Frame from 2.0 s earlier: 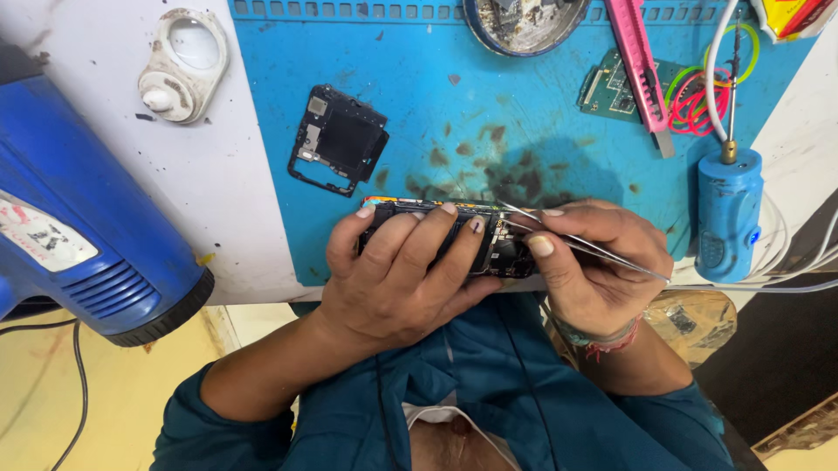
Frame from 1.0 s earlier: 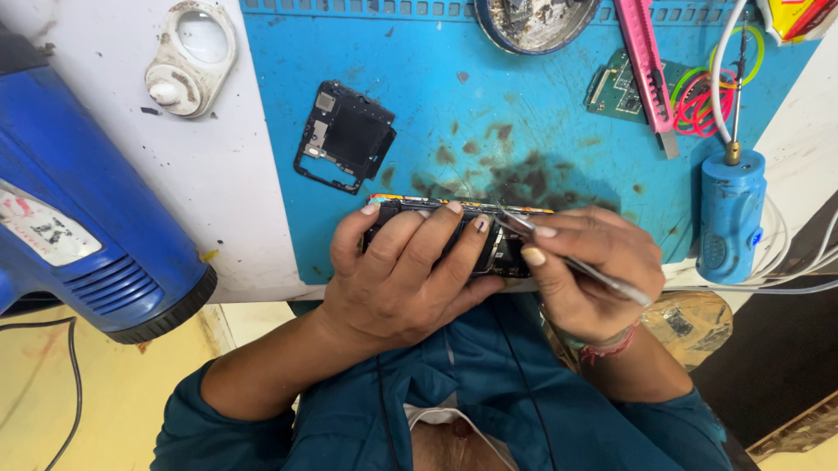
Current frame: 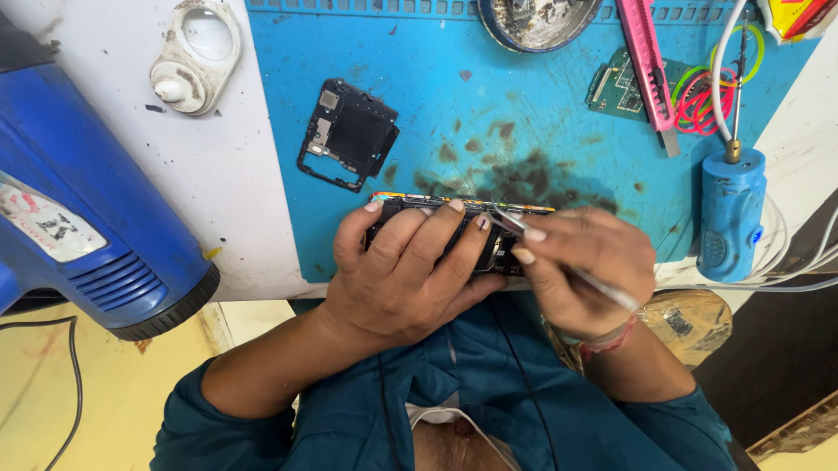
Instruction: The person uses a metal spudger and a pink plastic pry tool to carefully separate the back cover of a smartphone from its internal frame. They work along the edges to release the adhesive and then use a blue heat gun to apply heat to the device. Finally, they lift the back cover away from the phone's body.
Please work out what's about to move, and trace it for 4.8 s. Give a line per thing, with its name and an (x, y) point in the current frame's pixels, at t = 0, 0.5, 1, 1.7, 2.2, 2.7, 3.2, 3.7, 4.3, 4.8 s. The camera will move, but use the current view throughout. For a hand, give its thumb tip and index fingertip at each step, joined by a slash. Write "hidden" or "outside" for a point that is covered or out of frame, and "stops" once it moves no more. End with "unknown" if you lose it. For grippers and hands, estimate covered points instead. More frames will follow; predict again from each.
curved metal tweezers: (568, 266) (588, 245) (585, 248) (588, 241) (582, 254) (580, 253) (577, 254) (570, 258) (570, 261) (572, 246)
right hand: (524, 243)/(536, 235) (539, 231)/(554, 218) (531, 231)/(548, 219) (547, 228)/(566, 205) (537, 228)/(549, 222) (531, 227)/(543, 221) (528, 228)/(543, 224) (523, 229)/(540, 226) (524, 229)/(542, 227) (526, 222)/(538, 213)

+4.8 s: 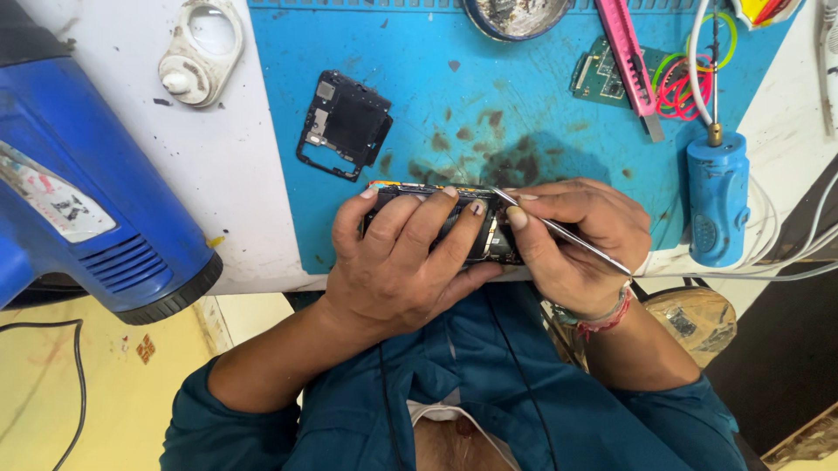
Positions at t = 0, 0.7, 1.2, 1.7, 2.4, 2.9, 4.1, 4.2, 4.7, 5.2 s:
curved metal tweezers: (562, 232) (561, 236) (602, 221) (597, 211) (609, 213) (628, 309) (574, 238) (566, 242) (561, 227) (594, 185)
left hand: (492, 265)/(473, 209) (492, 264)/(472, 209) (492, 264)/(474, 209) (495, 264)/(475, 206) (489, 277)/(470, 218) (458, 284)/(436, 276) (465, 264)/(439, 207) (464, 263)/(438, 207) (458, 259)/(434, 204) (457, 257)/(436, 204)
right hand: (517, 210)/(527, 201) (514, 211)/(526, 209) (566, 204)/(581, 197) (576, 200)/(592, 178) (565, 210)/(578, 183) (559, 285)/(582, 262) (512, 203)/(535, 196) (508, 206)/(529, 199) (510, 199)/(516, 188) (533, 179)/(551, 177)

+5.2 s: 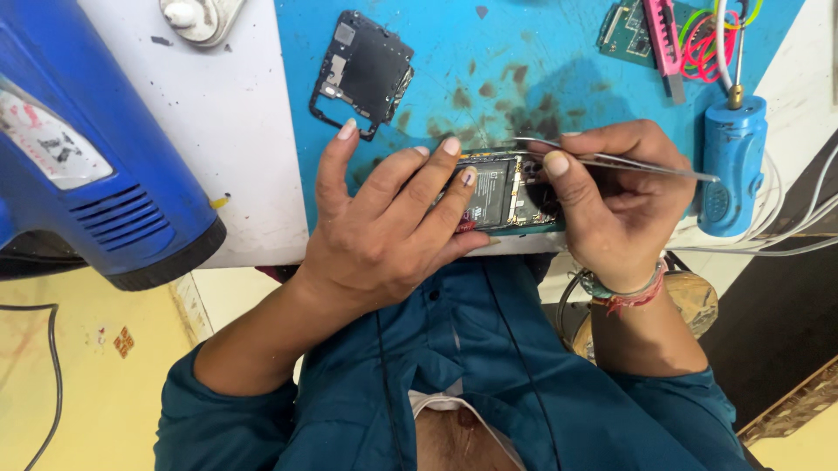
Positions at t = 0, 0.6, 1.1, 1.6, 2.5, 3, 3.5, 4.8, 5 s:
opened smartphone: (471, 194) (473, 195) (473, 193) (476, 189) (509, 174) (527, 161) (541, 156) stops
curved metal tweezers: (618, 161) (585, 219) (619, 165) (618, 180) (654, 262) (614, 250) (634, 243) (591, 271) (579, 276)
left hand: (473, 237)/(453, 181) (472, 238)/(456, 181) (475, 235)/(454, 179) (474, 238)/(457, 177) (538, 271)/(468, 180) (495, 238)/(457, 159) (492, 234)/(467, 168) stops
right hand: (555, 155)/(573, 153) (534, 169)/(551, 169) (550, 155)/(567, 155) (560, 158)/(580, 144) (612, 236)/(631, 215) (571, 225)/(590, 205) (575, 224)/(601, 206) (537, 228)/(572, 225) (537, 222)/(562, 226)

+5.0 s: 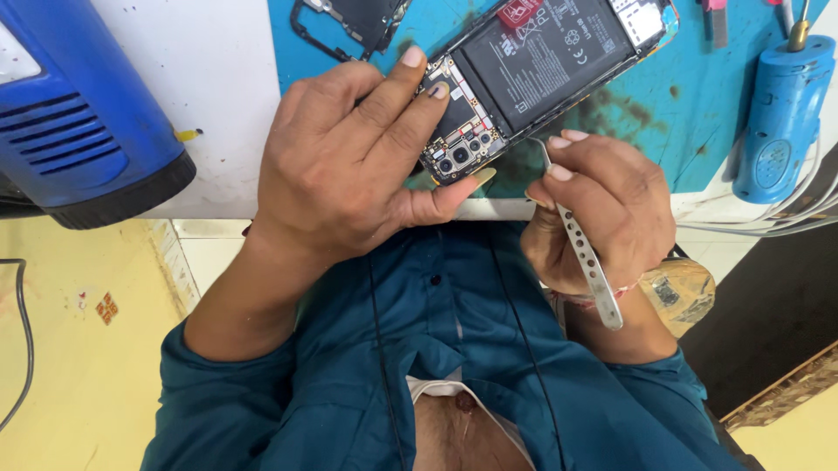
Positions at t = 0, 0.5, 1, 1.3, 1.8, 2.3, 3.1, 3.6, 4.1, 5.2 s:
opened smartphone: (540, 63) (526, 59) (528, 59) (525, 55) (530, 56) (528, 55) (529, 49) stops
curved metal tweezers: (579, 235) (615, 199) (605, 208) (619, 186) (623, 211) (597, 215) (613, 193) (595, 210) (582, 212) (612, 199)
left hand: (472, 175)/(432, 86) (471, 172)/(422, 84) (468, 174)/(423, 85) (465, 168)/(423, 79) (463, 165)/(428, 82) (462, 167)/(424, 80) (474, 165)/(424, 74) (468, 165)/(425, 75) (469, 164)/(422, 75) (459, 156)/(423, 71)
right hand: (528, 167)/(560, 169) (540, 156)/(566, 145) (541, 162)/(561, 153) (543, 156)/(565, 145) (573, 178)/(606, 162) (542, 170)/(571, 164) (559, 166)/(589, 150) (542, 170)/(572, 164) (533, 165)/(557, 161) (561, 165)/(592, 154)

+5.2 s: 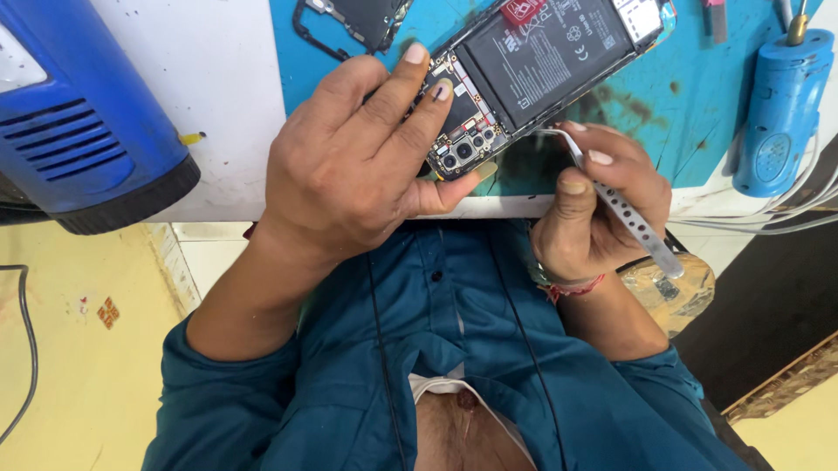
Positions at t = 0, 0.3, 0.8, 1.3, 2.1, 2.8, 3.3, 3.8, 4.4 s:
opened smartphone: (536, 59) (537, 57) (532, 55) (534, 54) (531, 64) (521, 127) (498, 130) (491, 136) (496, 127)
curved metal tweezers: (618, 204) (605, 206) (602, 205) (637, 190) hidden hidden hidden (825, 0) (825, 0)
pink utility knife: (716, 13) (716, 13) (716, 13) (716, 13) (716, 13) (794, 173) (685, 196) (661, 205) (662, 205)
left hand: (469, 164)/(435, 83) (475, 171)/(435, 83) (468, 161)/(435, 81) (475, 165)/(432, 80) (468, 153)/(422, 104) (466, 244)/(529, 176) (498, 208)/(510, 69) (492, 208)/(502, 90) (494, 198)/(500, 90)
right hand: (568, 171)/(598, 160) (552, 171)/(581, 165) (551, 165)/(580, 156) (589, 173)/(624, 151) (776, 48)/(827, 5) (744, 115)/(769, 122) (618, 135)/(647, 114) (582, 144)/(605, 129) (584, 138)/(601, 125)

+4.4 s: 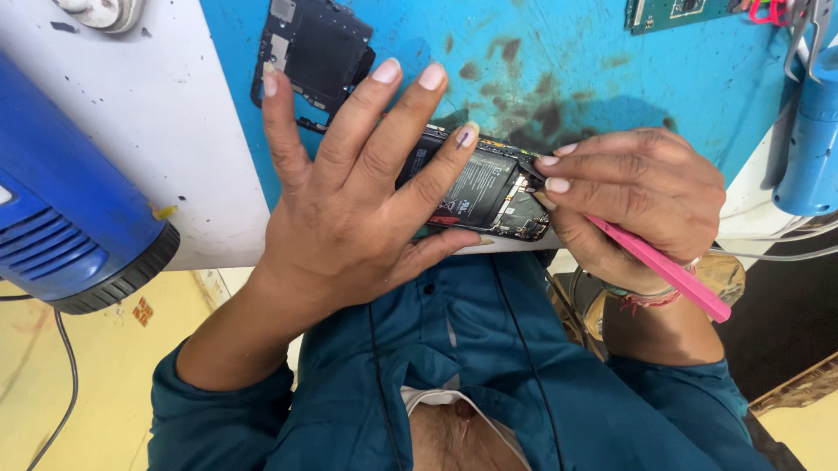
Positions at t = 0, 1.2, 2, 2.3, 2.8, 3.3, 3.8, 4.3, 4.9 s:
opened smartphone: (457, 179) (457, 176) (467, 146) (469, 147) (464, 148) (463, 147) (463, 144) (464, 138) (467, 137)
pink utility knife: (634, 245) (663, 237) (646, 252) (666, 237) (669, 222) (676, 214) (666, 228) (658, 228) (668, 219)
left hand: (460, 246)/(457, 146) (456, 249)/(454, 142) (498, 280)/(457, 163) (488, 261)/(462, 158) (489, 260)/(464, 158) (488, 259)/(463, 159) (488, 257)/(463, 156) stops
right hand: (546, 185)/(556, 181) (561, 170)/(586, 165) (572, 214)/(586, 194) (572, 193)/(584, 185) (562, 189)/(575, 182) (556, 184)/(574, 179) (563, 181)/(575, 181) (563, 176)/(578, 180) (563, 167)/(578, 174)

